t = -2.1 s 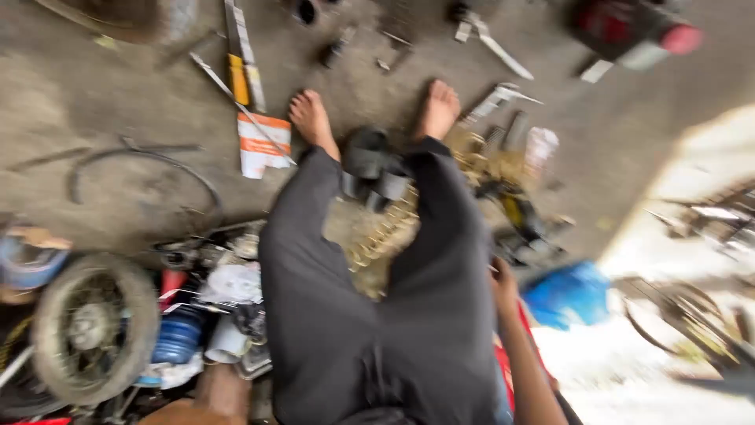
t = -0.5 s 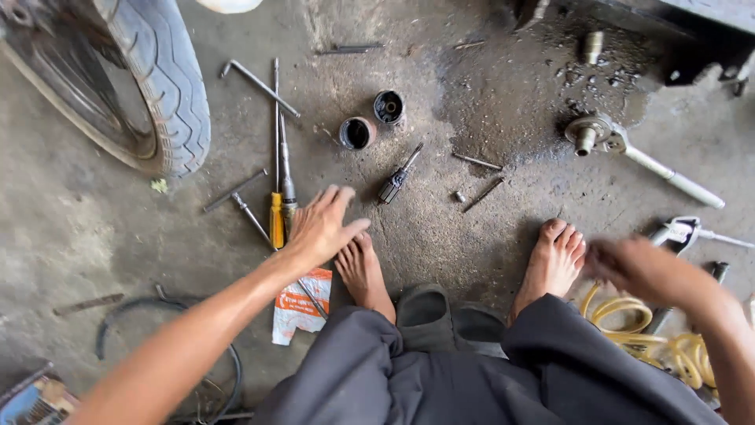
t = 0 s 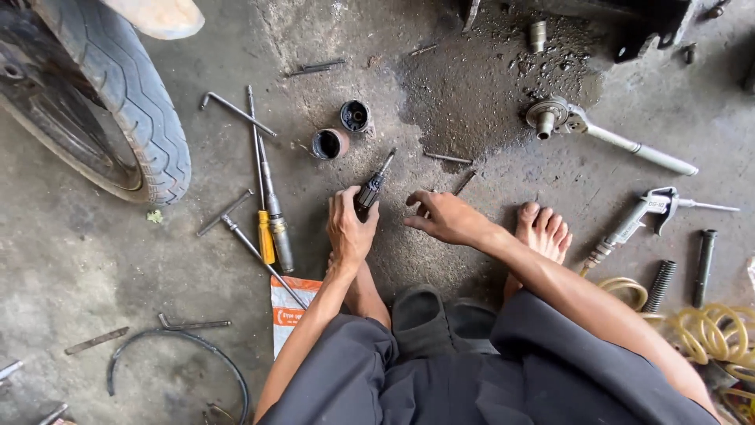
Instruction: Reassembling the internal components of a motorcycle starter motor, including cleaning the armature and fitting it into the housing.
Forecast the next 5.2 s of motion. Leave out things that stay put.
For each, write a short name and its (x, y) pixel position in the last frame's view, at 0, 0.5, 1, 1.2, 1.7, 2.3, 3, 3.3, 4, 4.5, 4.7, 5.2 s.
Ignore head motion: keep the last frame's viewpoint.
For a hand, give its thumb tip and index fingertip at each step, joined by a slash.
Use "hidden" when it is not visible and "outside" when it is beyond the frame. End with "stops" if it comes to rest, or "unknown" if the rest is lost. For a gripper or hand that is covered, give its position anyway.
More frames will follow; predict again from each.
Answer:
starter motor armature: (370, 191) (408, 223) (424, 237) (423, 237) (426, 234) (421, 233) (407, 226) (397, 222) (415, 216) (421, 212) (423, 212) (430, 215)
left hand: (376, 204)/(358, 186) (386, 240)/(407, 227) (398, 253)/(424, 256) (398, 252)/(427, 254) (411, 260)/(436, 263) (408, 264)/(431, 242) (410, 263)/(404, 228) (401, 240)/(373, 222) (423, 244)/(392, 218) (408, 242)/(401, 232) (408, 244)/(400, 236) (417, 249)/(408, 248)
right hand: (407, 223)/(412, 207) (416, 243)/(406, 198) (436, 267)/(418, 228) (434, 262)/(413, 219) (444, 249)/(410, 229) (437, 244)/(399, 219) (443, 247)/(410, 200) (432, 254)/(406, 206) (431, 233)/(406, 211) (433, 238)/(413, 189) (433, 239)/(420, 193) (437, 239)/(421, 197)

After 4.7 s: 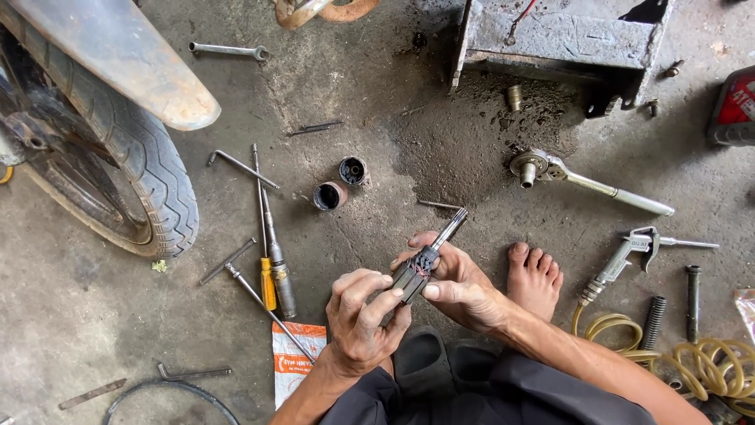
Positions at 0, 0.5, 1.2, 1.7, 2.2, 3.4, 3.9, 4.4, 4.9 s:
starter motor armature: (416, 272) (432, 276) (430, 258) (408, 260) (412, 264) (414, 245) (425, 231) stops
starter motor end cap with brush holder: (352, 171) (352, 171) (352, 171) (352, 171) (352, 171) (351, 171) (373, 245) (388, 280) (383, 280)
left hand: (405, 296)/(396, 291) (413, 302)/(404, 302) (419, 282)/(405, 263) (392, 289)/(370, 261) (403, 291)/(378, 264) (358, 190)/(345, 150) (383, 259)/(360, 226) (401, 289)/(367, 262) (398, 295)/(363, 267)
right hand: (428, 291)/(414, 246) (431, 292)/(414, 250) (421, 265)/(418, 247) (425, 277)/(409, 260) (413, 284)/(400, 260) (410, 268)/(433, 255) (404, 272)/(407, 227) (415, 300)/(400, 264) (415, 312)/(396, 266)

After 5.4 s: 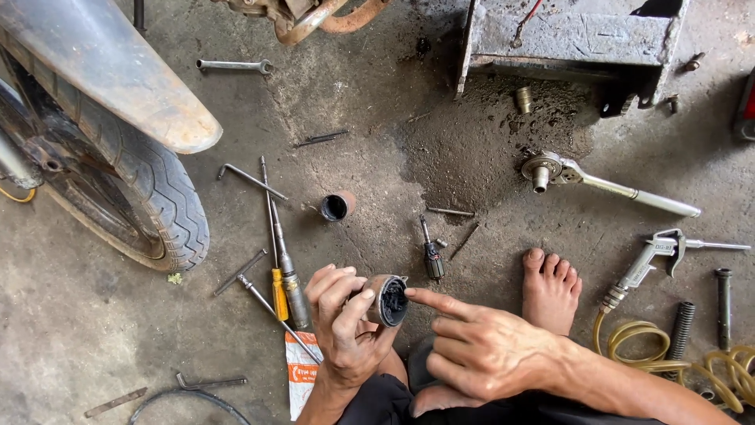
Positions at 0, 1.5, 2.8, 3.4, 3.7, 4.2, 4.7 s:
starter motor end cap with brush holder: (387, 300) (406, 299) (409, 296) (409, 293) (410, 287) (407, 293) (406, 294)
left hand: (399, 309)/(366, 294) (405, 311)/(379, 296) (399, 291)/(399, 289) (425, 313)/(391, 276) (426, 311)/(395, 270) (416, 306)/(390, 279) (420, 307)/(392, 276)
right hand: (422, 389)/(459, 368) (430, 410)/(463, 371) (428, 304)/(419, 295) (435, 294)/(432, 291) (436, 286)/(430, 283) (435, 301)/(433, 294) (437, 299)/(431, 295)

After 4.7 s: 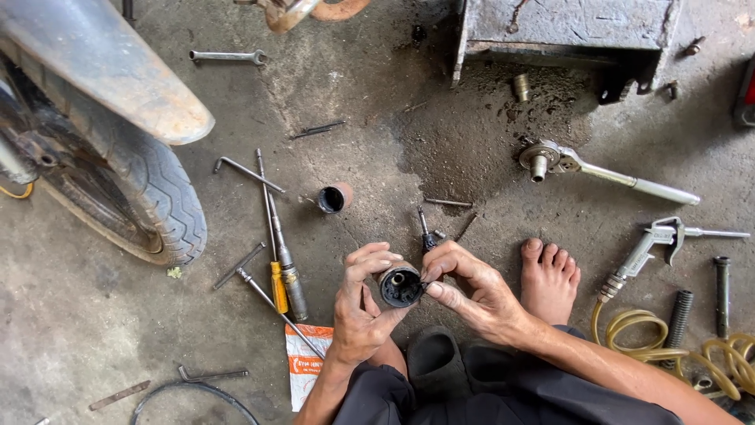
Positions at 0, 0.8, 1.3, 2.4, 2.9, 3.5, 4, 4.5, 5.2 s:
starter motor end cap with brush holder: (400, 284) (463, 246) (455, 229) hidden hidden (540, 231) (464, 209) (462, 207) (435, 224)
long flat hacksaw blade: (118, 397) (118, 397) (118, 397) (118, 397) (118, 397) (151, 386) hidden hidden (245, 347)
yellow-handled screwdriver: (276, 268) (276, 268) (276, 268) (286, 294) (300, 313) stops
left hand: (415, 298)/(387, 267) (370, 287)/(346, 249) (289, 295)/(271, 270) (296, 304)/(283, 299) (213, 348)/(211, 347) (183, 351)/(184, 359) (373, 291)/(370, 282) (371, 294)/(366, 283) (295, 319)/(285, 321)
right hand: (431, 289)/(426, 285) (477, 221)/(452, 229) (475, 214)/(453, 206) (363, 271)/(350, 283) (352, 301)/(363, 308) (417, 289)/(407, 279) (485, 188)/(476, 174) (485, 189)/(455, 190) (453, 190)/(413, 206)

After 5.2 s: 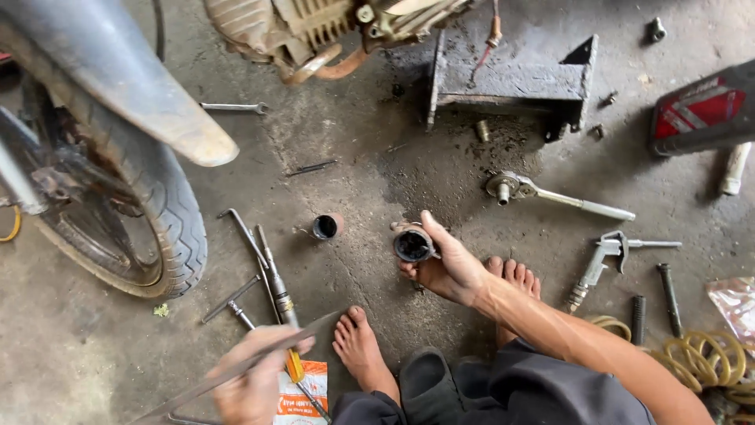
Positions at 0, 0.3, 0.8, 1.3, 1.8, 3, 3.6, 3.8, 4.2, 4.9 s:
starter motor end cap with brush holder: (412, 244) (416, 249) (412, 257) (414, 262) (417, 262) (404, 295) (421, 261) (417, 268) (424, 266) (410, 257)
long flat hacksaw blade: (236, 369) (344, 325) (360, 331) (285, 333) (303, 303) (271, 295) (326, 348) (375, 330) (345, 343) (365, 340)
left hand: (284, 342)/(275, 343) (386, 286)/(387, 277) (389, 286)/(387, 275) (368, 287)/(376, 279) (377, 288)/(387, 277) (375, 305)/(384, 304) (379, 303)/(385, 293) (400, 300)/(404, 291) (377, 317)/(379, 306) (387, 291)/(388, 282)
right hand: (425, 213)/(392, 230) (428, 217)/(401, 235) (428, 227)/(401, 237) (427, 231)/(397, 233) (422, 230)/(394, 250) (401, 262)/(381, 270) (424, 232)/(402, 249) (424, 237)/(401, 240) stops

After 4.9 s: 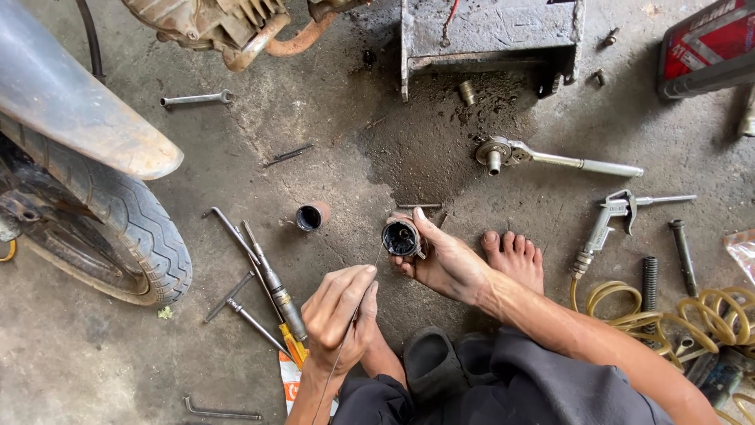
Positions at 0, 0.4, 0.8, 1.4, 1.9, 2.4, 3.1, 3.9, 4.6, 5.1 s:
starter motor end cap with brush holder: (401, 237) (402, 247) (401, 253) (402, 249) (411, 269) (406, 263) (415, 252) (409, 240) (414, 238) (403, 233)
long flat hacksaw blade: (344, 340) (332, 332) (326, 331) (317, 333) (294, 341) (316, 348) (317, 338) (315, 338) (316, 337) (337, 330)
left hand: (371, 281)/(371, 272) (366, 275)/(377, 266) (369, 279)/(379, 266) (357, 299)/(358, 290) (321, 321)/(321, 301) (333, 341)/(333, 324) (333, 330)/(333, 313) (335, 327)/(334, 309) (339, 327)/(336, 309) (358, 317)/(359, 300)
right hand: (417, 211)/(390, 219) (408, 217)/(392, 237) (401, 224)/(398, 245) (405, 221)/(400, 237) (414, 233)/(372, 245) (422, 250)/(373, 229) (428, 229)/(372, 225) (421, 223)/(379, 216) (420, 222)/(382, 218) (415, 217)/(383, 216)

